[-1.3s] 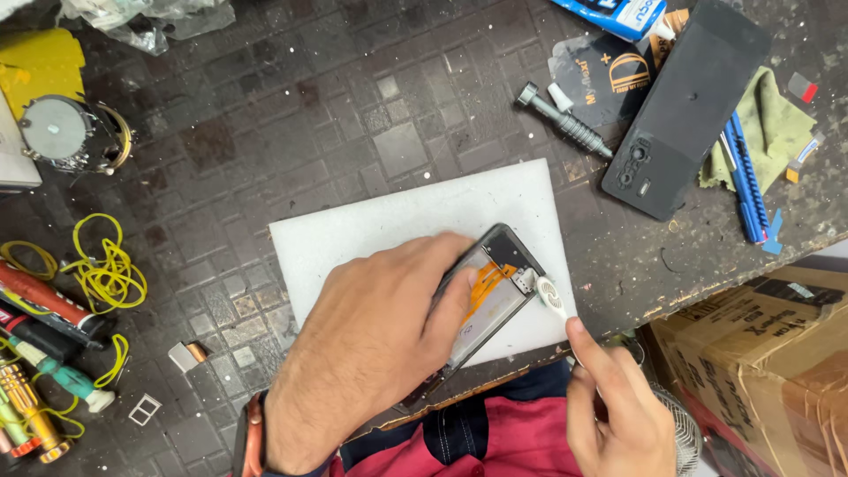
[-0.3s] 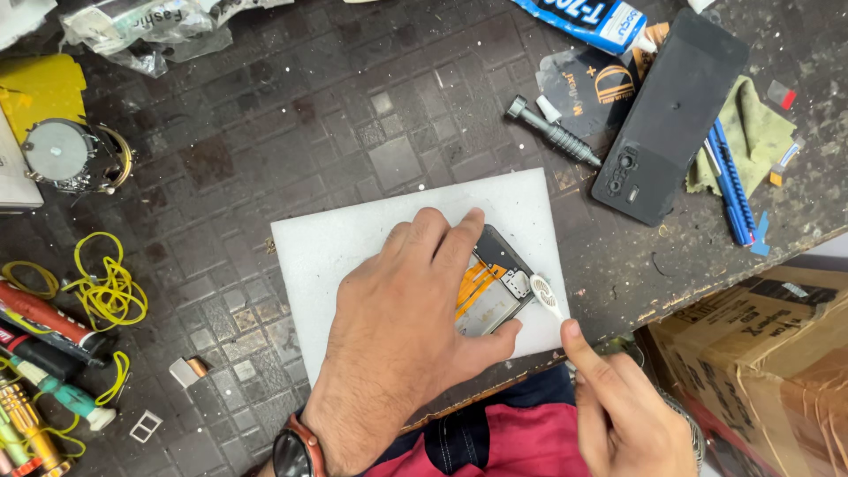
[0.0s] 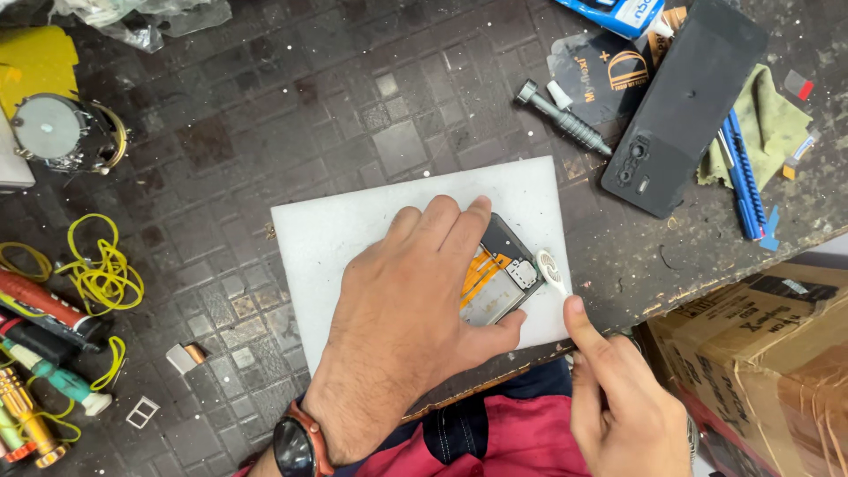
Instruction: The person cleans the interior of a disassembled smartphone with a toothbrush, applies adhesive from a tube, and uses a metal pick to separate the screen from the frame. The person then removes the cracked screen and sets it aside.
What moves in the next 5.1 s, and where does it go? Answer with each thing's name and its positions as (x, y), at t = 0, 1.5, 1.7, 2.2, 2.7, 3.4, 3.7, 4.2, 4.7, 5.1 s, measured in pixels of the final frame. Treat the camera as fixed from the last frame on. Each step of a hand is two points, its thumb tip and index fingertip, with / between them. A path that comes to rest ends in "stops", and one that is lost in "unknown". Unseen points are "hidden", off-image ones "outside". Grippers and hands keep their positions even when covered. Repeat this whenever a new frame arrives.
opened smartphone frame with orange flex cable: (470, 294) (471, 295) (466, 297) (468, 295) (470, 295) (450, 276) (403, 262) (395, 243) (416, 245) (418, 249)
orange and white toothbrush: (583, 334) (585, 346) (582, 338) (585, 335) (577, 356) (628, 328) (582, 300) (591, 312) (582, 339) (521, 316)
left hand: (513, 319)/(479, 204) (519, 315)/(480, 205) (520, 319)/(479, 205) (516, 323)/(481, 206) (516, 317)/(486, 208) (506, 292)/(432, 204) (468, 228)/(411, 174) (429, 204)/(387, 170) (458, 213)/(398, 170) (461, 216)/(398, 177)
right hand: (587, 368)/(580, 309) (603, 379)/(582, 323) (599, 374)/(578, 316) (591, 378)/(575, 318) (582, 388)/(569, 329) (594, 348)/(641, 297) (553, 319)/(582, 270) (558, 330)/(597, 333) (544, 342)/(558, 310) (494, 336)/(506, 320)

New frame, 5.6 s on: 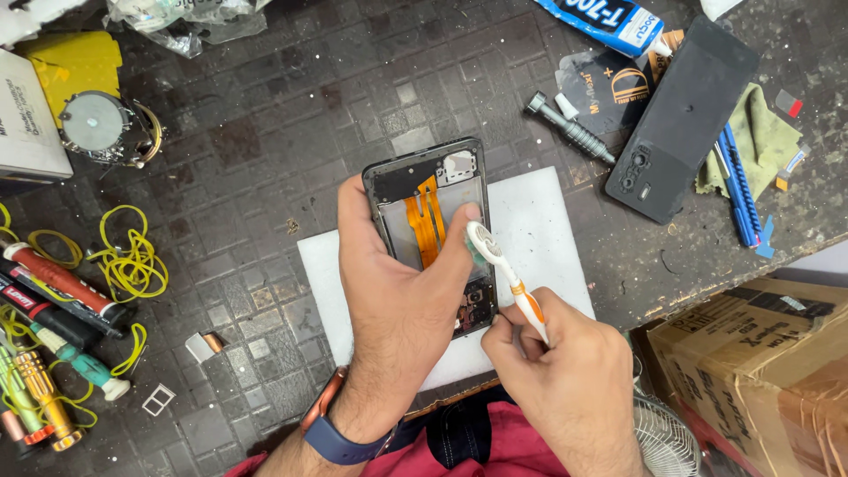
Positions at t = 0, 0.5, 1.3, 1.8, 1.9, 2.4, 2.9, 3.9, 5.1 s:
opened smartphone frame with orange flex cable: (432, 241) (430, 238) (430, 235) (431, 232) (429, 231) (429, 233) (429, 237) (448, 238) (450, 250)
orange and white toothbrush: (525, 301) (518, 299) (527, 370) (518, 364) (515, 365) (562, 338) (544, 330) (588, 328) (576, 351)
left hand: (469, 212)/(415, 179) (468, 204)/(413, 178) (465, 205)/(413, 178) (463, 205)/(413, 175) (464, 203)/(412, 177) (461, 201)/(420, 171) (464, 207)/(421, 174) (447, 194)/(452, 168) (324, 189)/(424, 158)
right hand: (499, 323)/(518, 322) (501, 315)/(526, 327) (494, 338)/(504, 321) (493, 334)/(505, 317) (496, 335)/(505, 319) (529, 319)/(538, 323) (503, 319)/(519, 305) (563, 327)/(539, 334) (540, 333)/(538, 351)

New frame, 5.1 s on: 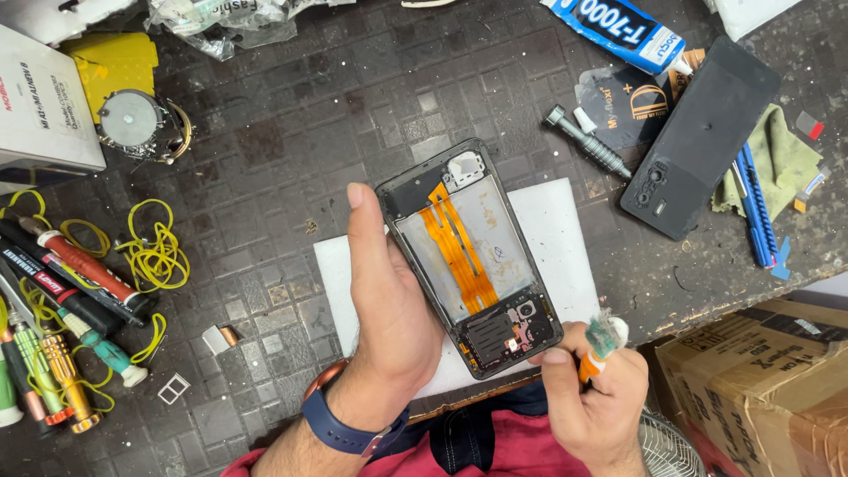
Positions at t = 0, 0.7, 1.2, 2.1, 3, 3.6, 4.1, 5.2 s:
opened smartphone frame with orange flex cable: (469, 258) (465, 256) (470, 258) (462, 276) (461, 272) (461, 271) (464, 266) (463, 261)
orange and white toothbrush: (590, 366) (587, 363) (588, 365) (789, 273) outside (799, 173) stops
metal tweezers: hidden hidden hidden hidden hidden (840, 134) (608, 396) (630, 349)
left hand: (352, 194)/(447, 168) (343, 198)/(439, 166) (359, 195)/(442, 176) (409, 186)/(431, 234) (407, 185)/(435, 228) (430, 183)/(437, 226) (445, 182)/(437, 193) (526, 232)/(428, 183)
right hand: (553, 346)/(551, 364) (551, 345)/(551, 364) (553, 344)/(554, 366) (721, 301)/(777, 261) (755, 225)/(763, 207) (780, 219)/(791, 197) (643, 413)/(696, 410) (580, 347)/(602, 335)

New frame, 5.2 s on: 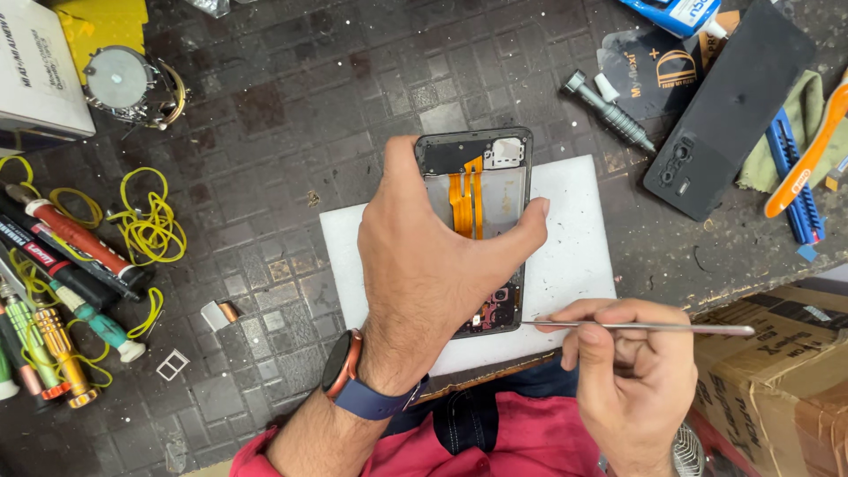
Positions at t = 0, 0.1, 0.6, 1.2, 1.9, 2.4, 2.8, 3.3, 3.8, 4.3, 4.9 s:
opened smartphone frame with orange flex cable: (470, 232) (470, 231) (470, 232) (471, 228) (471, 229) (471, 240) (472, 248) (493, 264) (527, 293) (540, 273) (540, 273)
metal tweezers: (639, 326) (635, 317) (637, 348) (565, 401) (631, 393) (675, 378) (708, 284) (604, 25) (535, 23) stops
blue and white T-7000 glue tube: (673, 9) (673, 9) (673, 9) (673, 9) (673, 9) (673, 9) (673, 9) (673, 9) outside (555, 214) (601, 314)
small white glue cap with pin: (606, 87) (606, 87) (606, 87) (606, 87) (606, 87) (606, 87) (606, 87) (606, 87) (606, 87) (606, 87) (688, 73)
left hand: (539, 201)/(434, 148) (537, 203)/(435, 146) (538, 202)/(441, 145) (537, 197)/(443, 145) (536, 201)/(442, 146) (545, 216)/(457, 164) (543, 219)/(456, 164) (564, 260)/(488, 185) (580, 318)/(554, 174) (533, 215)/(542, 183) (586, 337)/(614, 263)
right hand: (589, 323)/(612, 311) (589, 320)/(608, 309) (591, 336)/(608, 322) (546, 371)/(573, 375) (592, 366)/(631, 363) (651, 359)/(656, 345) (638, 306)/(679, 265) (644, 85)/(659, 48) (693, 29)/outside (659, 204)/(639, 153) (695, 110)/(687, 87)

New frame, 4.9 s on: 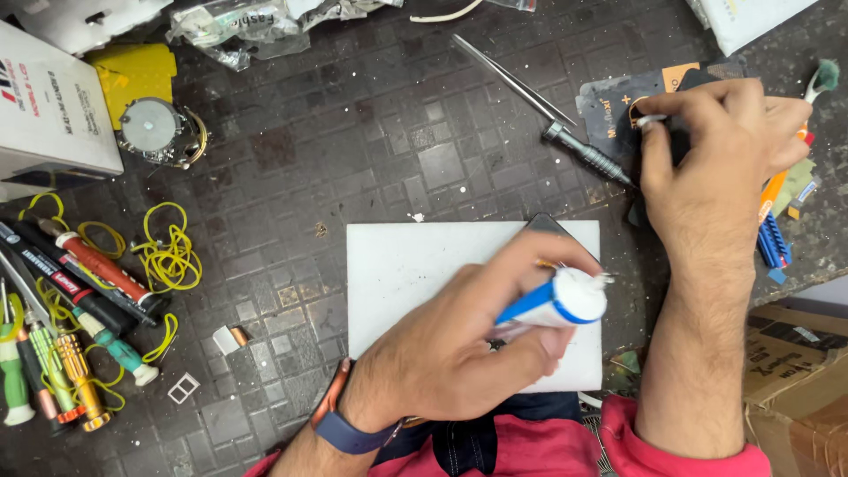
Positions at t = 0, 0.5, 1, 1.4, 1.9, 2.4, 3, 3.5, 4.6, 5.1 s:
blue and white T-7000 glue tube: (554, 302) (561, 300) (601, 342) (595, 345) (588, 339) (588, 341) (589, 341) (593, 342) (497, 304) (608, 180)
small white glue cap with pin: (649, 121) (705, 247) (666, 326) (657, 330) (656, 323) (661, 322) (665, 326) (617, 332) (424, 177) (460, 154)
left hand: (560, 342)/(583, 278) (567, 306)/(596, 297) (574, 332)/(594, 362) (576, 341)/(589, 361) (574, 336)/(597, 348) (575, 337)/(594, 351) (576, 342)/(592, 351) (569, 340)/(617, 331) (382, 230)/(518, 246) (388, 208)/(484, 166)
right hand: (657, 151)/(648, 131) (730, 247)/(717, 231) (689, 328)/(672, 300) (685, 332)/(666, 308) (679, 328)/(663, 305) (685, 329)/(672, 305) (679, 329)/(668, 307) (608, 323)/(618, 300) (543, 344)/(536, 330) (745, 137)/(712, 153)

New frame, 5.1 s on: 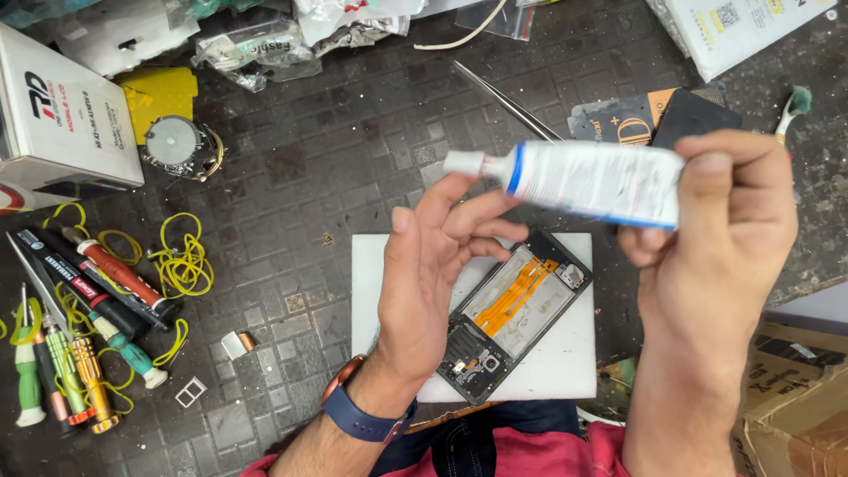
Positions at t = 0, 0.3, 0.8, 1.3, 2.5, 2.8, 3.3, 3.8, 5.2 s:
opened smartphone frame with orange flex cable: (510, 315) (510, 315) (510, 315) (491, 331) (523, 270) (518, 278) (505, 301) (484, 324) (492, 310)
blue and white T-7000 glue tube: (594, 183) (627, 61) (597, 81) stops
small white glue cap with pin: (462, 163) (565, 10) (579, 2) outside stops
left hand: (396, 211)/(484, 176) (382, 198)/(454, 208) (347, 198)/(430, 219) (309, 220)/(398, 229) (332, 214)/(402, 215) (342, 201)/(396, 210) (483, 394)/(412, 323) (482, 371)/(362, 320) (474, 400)/(445, 422)
right hand: (717, 149)/(690, 164) (681, 116)/(704, 82) (582, 169)/(658, 100) (515, 410)/(456, 317) (498, 325)/(536, 218) (501, 332)/(513, 226) (498, 358)/(507, 253) (493, 412)/(451, 302) outside

